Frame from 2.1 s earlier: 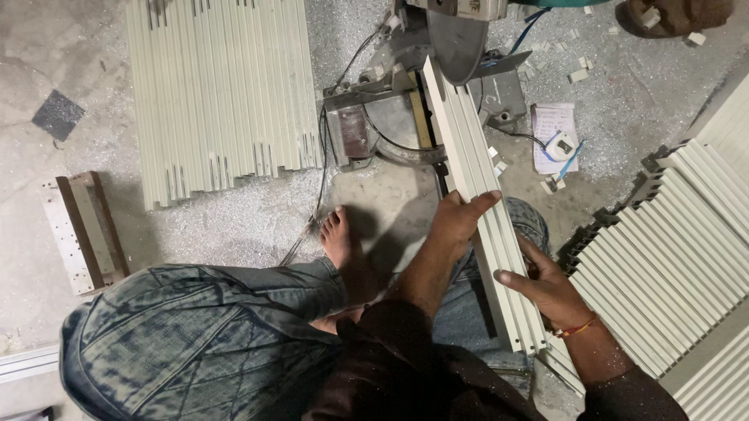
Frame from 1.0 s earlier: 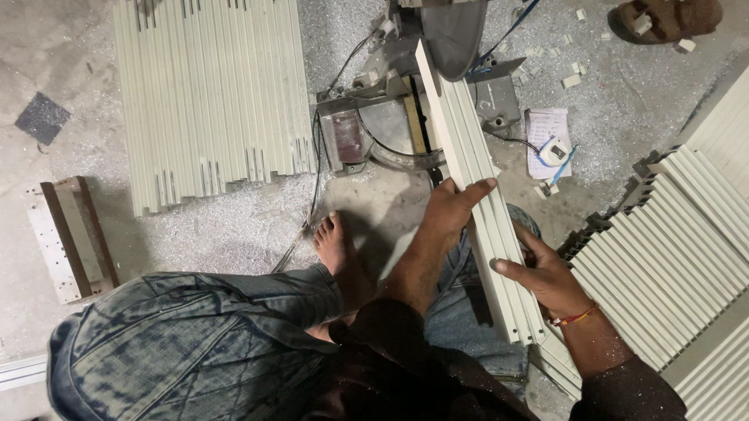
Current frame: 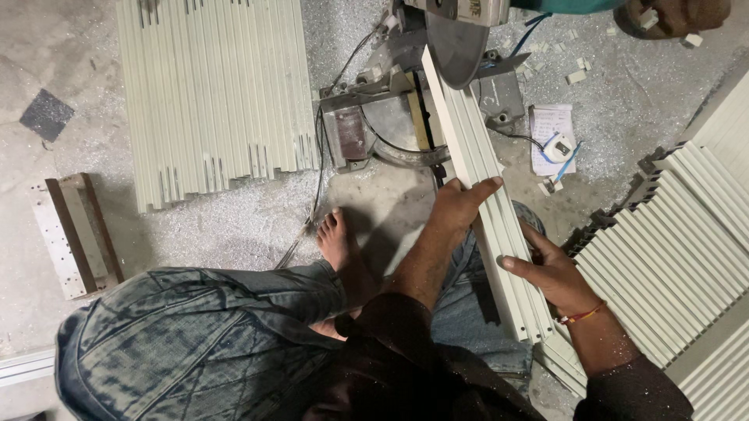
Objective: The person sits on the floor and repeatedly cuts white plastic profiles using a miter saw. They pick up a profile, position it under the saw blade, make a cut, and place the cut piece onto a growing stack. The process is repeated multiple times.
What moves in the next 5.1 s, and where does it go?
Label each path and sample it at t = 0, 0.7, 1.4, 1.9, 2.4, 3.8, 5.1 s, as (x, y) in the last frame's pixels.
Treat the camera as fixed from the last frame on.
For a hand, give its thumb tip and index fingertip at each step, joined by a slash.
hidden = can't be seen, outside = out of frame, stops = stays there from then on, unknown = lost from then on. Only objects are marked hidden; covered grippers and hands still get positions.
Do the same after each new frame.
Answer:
bundle of white plastic profiles: (488, 202) (496, 210) (495, 201) (493, 199) (529, 251) (479, 247) (473, 237)
left hand: (496, 182)/(484, 189) (505, 190)/(498, 192) (505, 181)/(493, 182) (502, 182)/(488, 187) (548, 236)/(540, 233) (474, 205)/(475, 206) (472, 199)/(467, 205)
right hand: (505, 260)/(511, 222) (516, 272)/(519, 230) (514, 262)/(518, 220) (509, 262)/(515, 224) (524, 301)/(537, 275) (497, 298)/(500, 257) (489, 283)/(490, 247)

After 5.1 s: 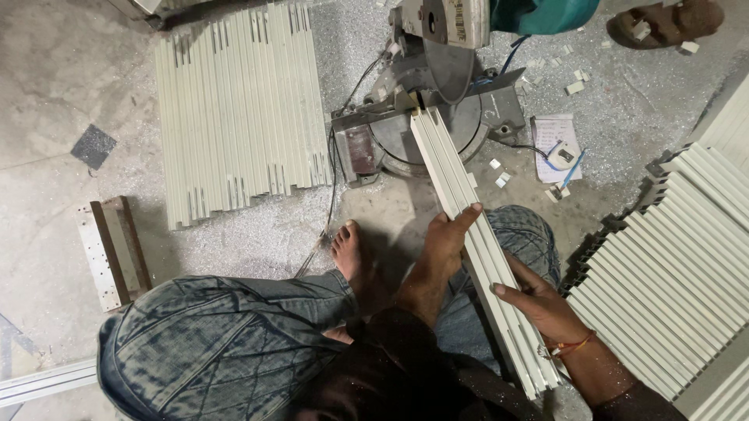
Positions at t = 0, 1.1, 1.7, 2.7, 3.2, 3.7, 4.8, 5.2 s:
bundle of white plastic profiles: (480, 243) (481, 243) (479, 240) (477, 233) (475, 215) (475, 206) (482, 227) (482, 223)
left hand: (476, 206)/(473, 213) (478, 205)/(476, 210) (478, 203)/(477, 208) (479, 197)/(476, 198) (474, 177)/(470, 179) (472, 164)/(468, 167) (481, 184)/(475, 188) (483, 181)/(476, 184)
right hand: (496, 287)/(498, 253) (501, 277)/(498, 250) (496, 288)/(498, 248) (493, 283)/(494, 243) (490, 261)/(494, 223) (488, 247)/(491, 210) (495, 267)/(498, 230) (498, 266)/(500, 229)

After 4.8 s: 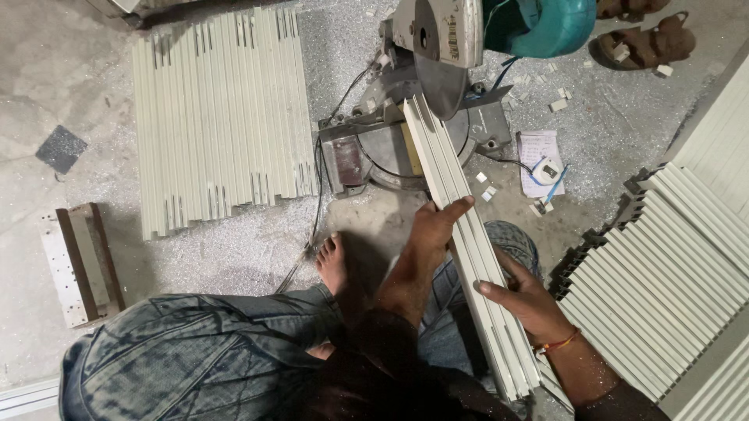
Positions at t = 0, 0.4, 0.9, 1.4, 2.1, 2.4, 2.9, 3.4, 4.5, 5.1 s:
bundle of white plastic profiles: (469, 243) (469, 238) (471, 229) (472, 223) (463, 238) (463, 242) (467, 248) (469, 247) (468, 222) (469, 215)
left hand: (468, 200)/(462, 203) (471, 197)/(463, 198) (470, 186)/(463, 188) (470, 180)/(461, 182) (433, 185)/(457, 198) (418, 186)/(459, 194) (455, 207)/(468, 211) (466, 219)/(465, 212) (464, 192)/(463, 190) (463, 184)/(462, 184)
right hand: (482, 284)/(485, 245) (485, 284)/(487, 245) (485, 273)/(486, 234) (485, 266)/(487, 228) (472, 279)/(478, 240) (475, 286)/(479, 244) (477, 289)/(480, 248) (482, 295)/(486, 254) (481, 267)/(484, 229) (482, 258)/(482, 220)

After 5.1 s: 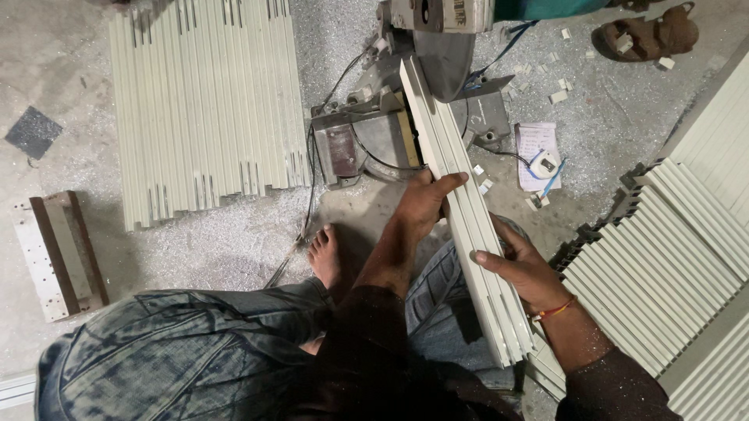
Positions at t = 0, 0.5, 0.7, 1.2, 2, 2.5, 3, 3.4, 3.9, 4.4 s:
bundle of white plastic profiles: (466, 210) (468, 224) (470, 231) (473, 227) (473, 211) (475, 227) (474, 233) (476, 216) (475, 210) (480, 228)
left hand: (461, 178)/(459, 178) (464, 192)/(464, 188) (468, 200)/(465, 196) (474, 197)/(470, 192) (472, 180)/(467, 177) (473, 195)/(471, 192) (474, 201)/(469, 195) (475, 185)/(472, 180) (473, 177)/(467, 176) (479, 197)/(475, 194)
right hand: (478, 255)/(479, 216) (481, 270)/(482, 232) (483, 278)/(484, 239) (488, 277)/(491, 239) (490, 259)/(488, 218) (489, 273)/(491, 237) (488, 277)/(493, 240) (491, 264)/(491, 223) (490, 255)/(491, 217) (493, 273)/(498, 237)

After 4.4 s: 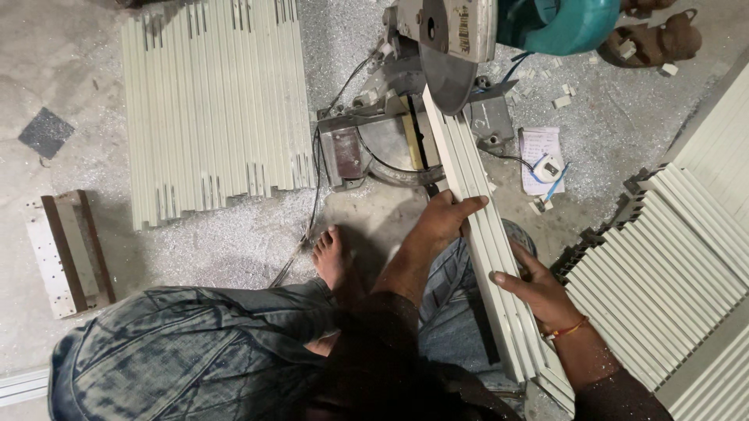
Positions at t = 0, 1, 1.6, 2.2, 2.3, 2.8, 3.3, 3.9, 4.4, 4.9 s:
bundle of white plastic profiles: (483, 230) (485, 214) (484, 214) (545, 282) (562, 280) (688, 359) (684, 354) (673, 346) (576, 312) (494, 282)
left hand: (483, 199)/(479, 197) (487, 182)/(482, 181) (482, 181)/(473, 183) (560, 274)/(546, 270) (574, 297)/(566, 287) (557, 313)/(548, 285) (547, 309)/(536, 274) (549, 313)/(539, 276) (577, 350)/(568, 301) (501, 339)/(545, 316)
right hand: (496, 275)/(501, 240) (501, 260)/(502, 222) (500, 256)/(503, 222) (537, 347)/(567, 314) (551, 348)/(586, 327) (642, 364)/(673, 387) (650, 362)/(708, 403) (619, 354)/(677, 385) unknown

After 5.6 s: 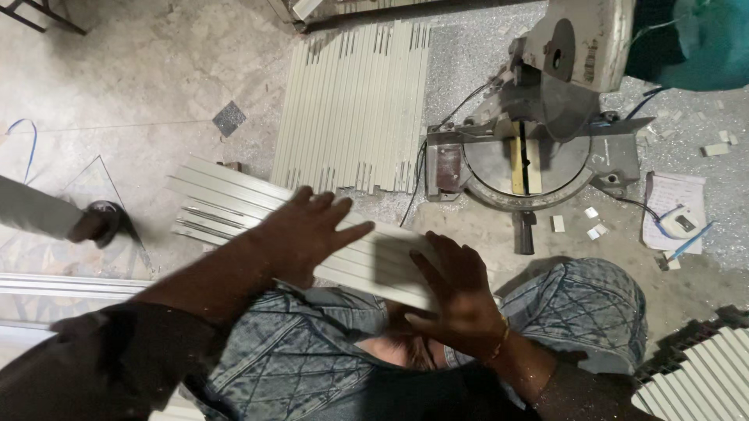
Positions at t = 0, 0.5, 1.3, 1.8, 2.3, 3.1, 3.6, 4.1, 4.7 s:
bundle of white plastic profiles: (314, 237) (254, 155) (355, 134) (342, 120) (341, 120) (338, 120) stops
left hand: (309, 286)/(377, 221) (260, 200)/(243, 131) (348, 169)/(352, 119) (346, 144)/(345, 112) (371, 127)/(370, 98) (401, 105)/(400, 86) (400, 102)/(399, 97) (398, 100)/(398, 100) (400, 95)/(399, 89)
right hand: (411, 321)/(418, 250) (504, 355)/(501, 306) (535, 343)/(544, 314) (530, 335)/(541, 313) (529, 337)/(535, 313) (558, 351)/(552, 316) (549, 345)/(544, 324) (547, 349)/(543, 324) (551, 344)/(544, 322)

